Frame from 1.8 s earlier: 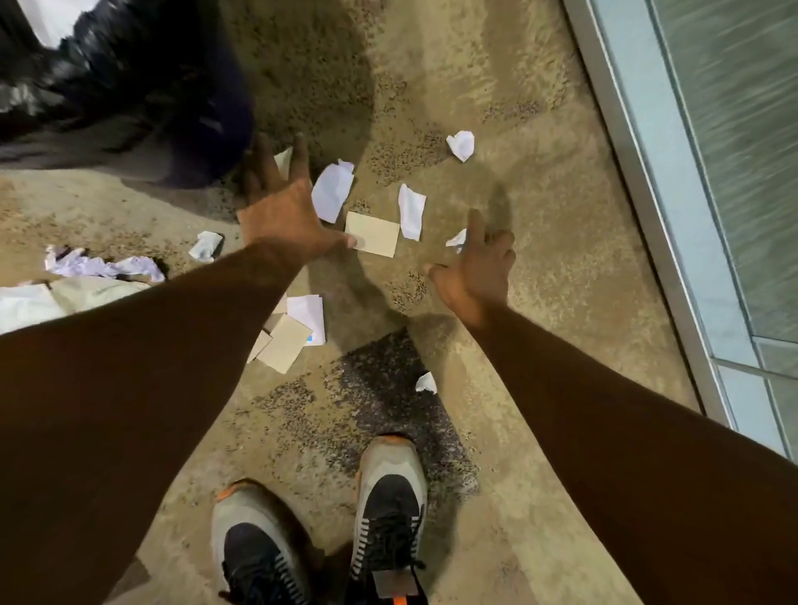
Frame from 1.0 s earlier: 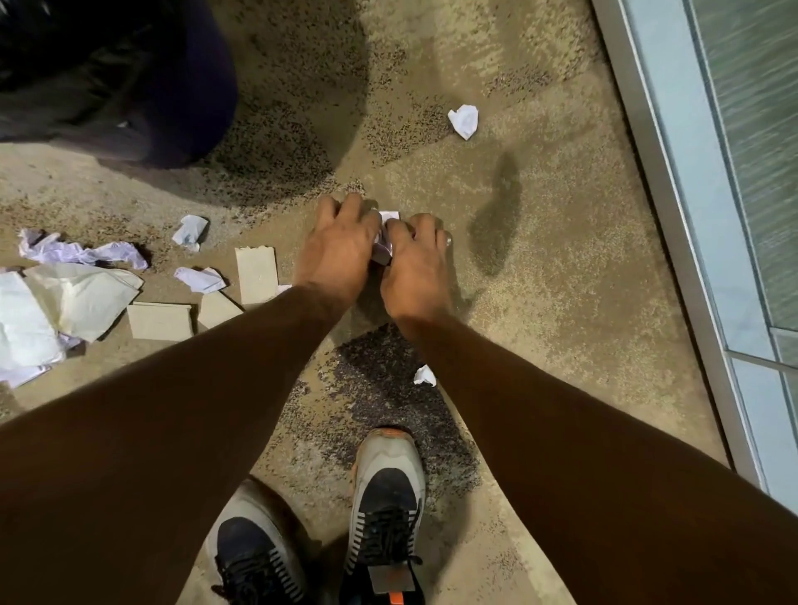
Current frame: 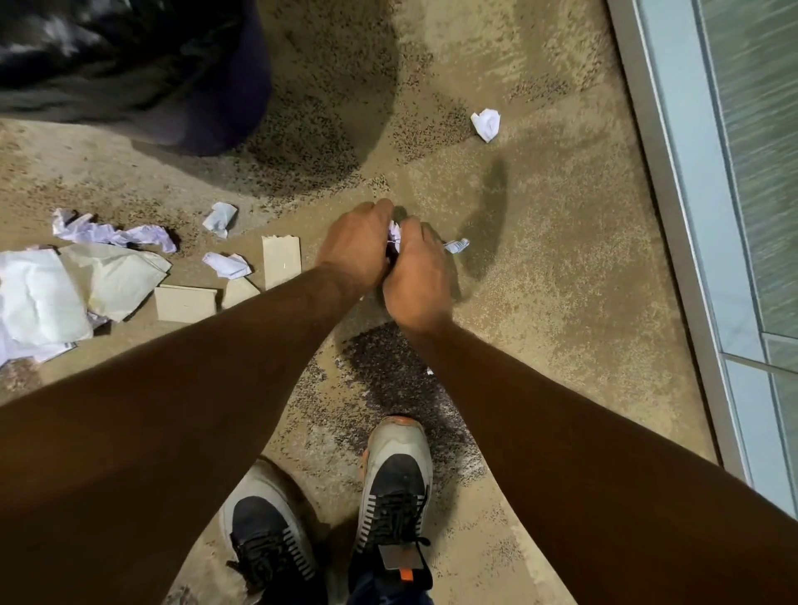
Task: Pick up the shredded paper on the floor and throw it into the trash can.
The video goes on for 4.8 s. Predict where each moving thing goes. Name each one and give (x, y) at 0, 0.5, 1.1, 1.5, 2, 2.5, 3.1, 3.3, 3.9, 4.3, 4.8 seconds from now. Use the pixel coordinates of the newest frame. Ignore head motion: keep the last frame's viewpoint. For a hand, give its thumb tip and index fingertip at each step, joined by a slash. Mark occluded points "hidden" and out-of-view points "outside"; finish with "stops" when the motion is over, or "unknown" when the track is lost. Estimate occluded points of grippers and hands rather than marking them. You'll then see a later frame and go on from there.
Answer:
bunch of paper and card scraps: (393, 236) (353, 68) outside outside hidden hidden hidden hidden hidden hidden hidden
crumpled white paper ball: (486, 123) (486, 123) (486, 123) (486, 123) (486, 123) (475, 148) (473, 297) (462, 310) (388, 88) hidden hidden
small white paper scrap: (429, 371) (429, 371) (429, 371) (429, 371) (429, 371) (429, 371) (411, 327) (402, 304) (341, 155) hidden hidden
left hand: (381, 241)/(387, 220) (302, 90)/(313, 36) unknown
right hand: (400, 262)/(399, 222) (377, 69)/(349, 15) outside (508, 236)/(496, 193) (490, 200)/(481, 159) (475, 173)/(470, 153) (467, 329)/(464, 307) (451, 338)/(449, 325) (372, 178)/(355, 121) unknown

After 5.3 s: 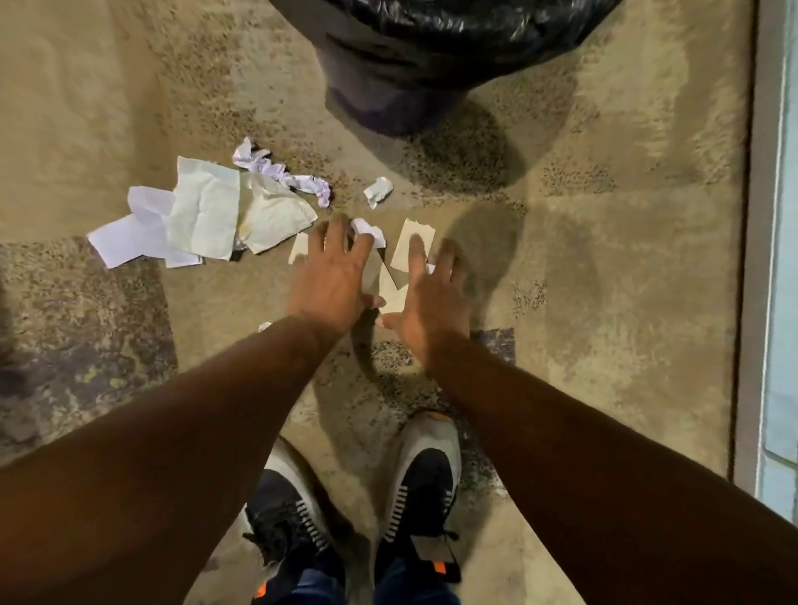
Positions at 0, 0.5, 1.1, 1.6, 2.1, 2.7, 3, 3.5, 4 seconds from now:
bunch of beige cardboard pieces: (389, 271) (394, 270) (391, 297) (389, 312) (402, 321) (384, 327) (396, 314) outside outside
left hand: (379, 301)/(365, 233) (370, 302)/(374, 235) (373, 297)/(368, 248) (359, 297)/(374, 279) (380, 339)/(383, 330) (368, 339)/(375, 323) (374, 323)/(391, 307) outside outside
right hand: (381, 317)/(422, 234) (388, 310)/(417, 227) (390, 317)/(418, 267) (396, 334)/(418, 278) (418, 330)/(420, 292) (397, 343)/(385, 316) (410, 321)/(397, 306) outside outside

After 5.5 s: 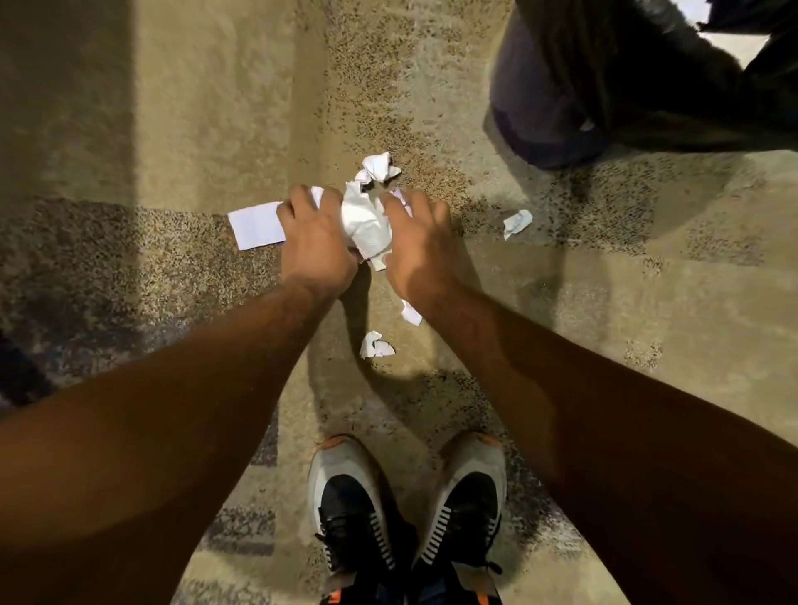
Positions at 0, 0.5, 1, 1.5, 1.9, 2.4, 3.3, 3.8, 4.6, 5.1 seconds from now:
bunch of white tissue and paper: (363, 221) (405, 253) (512, 192) outside outside stops
pair of crumpled white paper scraps: (375, 170) (375, 170) (375, 170) (375, 170) (375, 170) (375, 170) (383, 186) (404, 229) hidden hidden
crumpled grey-white paper scrap: (516, 223) (516, 223) (516, 223) (516, 223) (516, 223) (516, 223) (511, 242) (491, 279) hidden hidden
left hand: (342, 248)/(331, 197) (378, 270)/(398, 245) (528, 198)/(588, 144) unknown
right hand: (399, 249)/(386, 195) (433, 286)/(429, 254) (632, 243)/(612, 196) unknown

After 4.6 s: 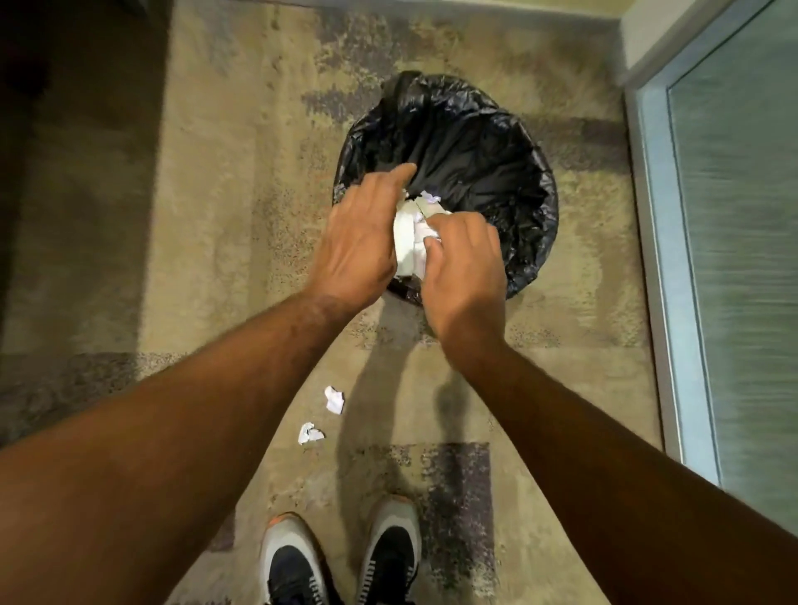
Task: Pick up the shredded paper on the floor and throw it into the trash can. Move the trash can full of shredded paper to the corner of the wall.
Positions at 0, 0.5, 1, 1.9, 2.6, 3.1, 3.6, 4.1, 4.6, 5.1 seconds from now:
trash can with black liner: (445, 187) (445, 187) (445, 187) (445, 187) (445, 187) (445, 187) (445, 187) (455, 206) (595, 152) outside
flat white paper rectangle: (224, 356) (224, 356) (224, 356) (253, 360) (311, 275) (395, 195) (586, 95) stops
folded pale lilac paper scrap: (334, 399) (334, 399) (334, 399) (314, 427) (378, 354) (461, 250) hidden hidden hidden hidden
crumpled white paper scrap: (311, 433) (311, 433) (311, 433) (312, 450) (381, 377) (459, 254) hidden hidden hidden hidden
left hand: (402, 210)/(407, 164) (324, 241)/(330, 202) (247, 386)/(240, 358) (237, 381)/(237, 359) (287, 302)/(296, 282) (395, 200)/(389, 186) (352, 206)/(345, 160) (357, 222)/(369, 214) (432, 141)/(441, 155) (574, 2)/(583, 11)
right hand: (437, 241)/(432, 224) (397, 287)/(393, 273) (313, 439)/(318, 400) (325, 446)/(313, 432) (388, 379)/(379, 372) (468, 260)/(456, 241) (519, 269)/(547, 230) (523, 300)/(530, 271) (664, 295)/(678, 264) (785, 113)/(776, 106)

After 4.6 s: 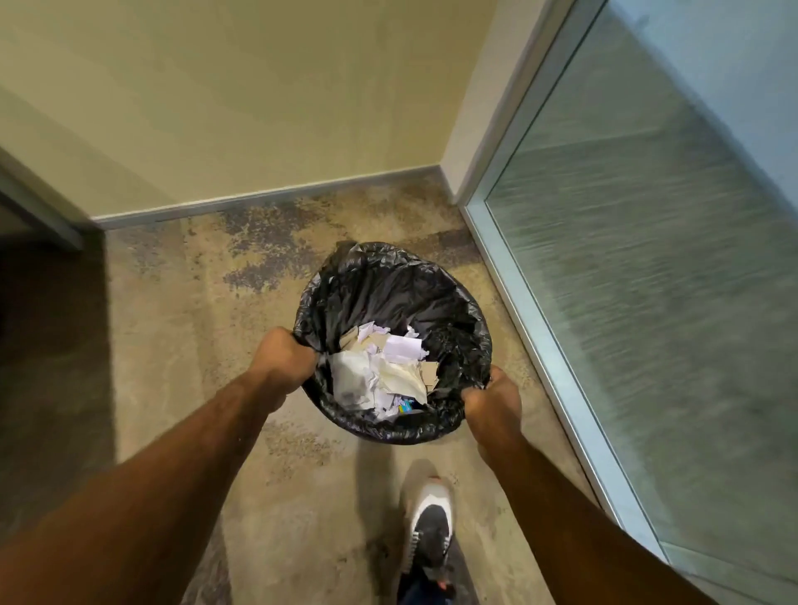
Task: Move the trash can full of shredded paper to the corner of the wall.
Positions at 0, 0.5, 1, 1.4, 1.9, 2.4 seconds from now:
trash can with black liner: (393, 343) (439, 232) (441, 174) (435, 169) (433, 176) (459, 93)
left hand: (306, 362)/(313, 368) (369, 248)/(376, 251) (386, 182)/(389, 186) (387, 177)/(386, 180) (383, 183)/(382, 186) (421, 30)/(416, 11)
right hand: (465, 396)/(462, 380) (501, 268)/(496, 265) (493, 207)/(489, 207) (480, 196)/(480, 203) (474, 207)/(478, 206) (493, 49)/(507, 32)

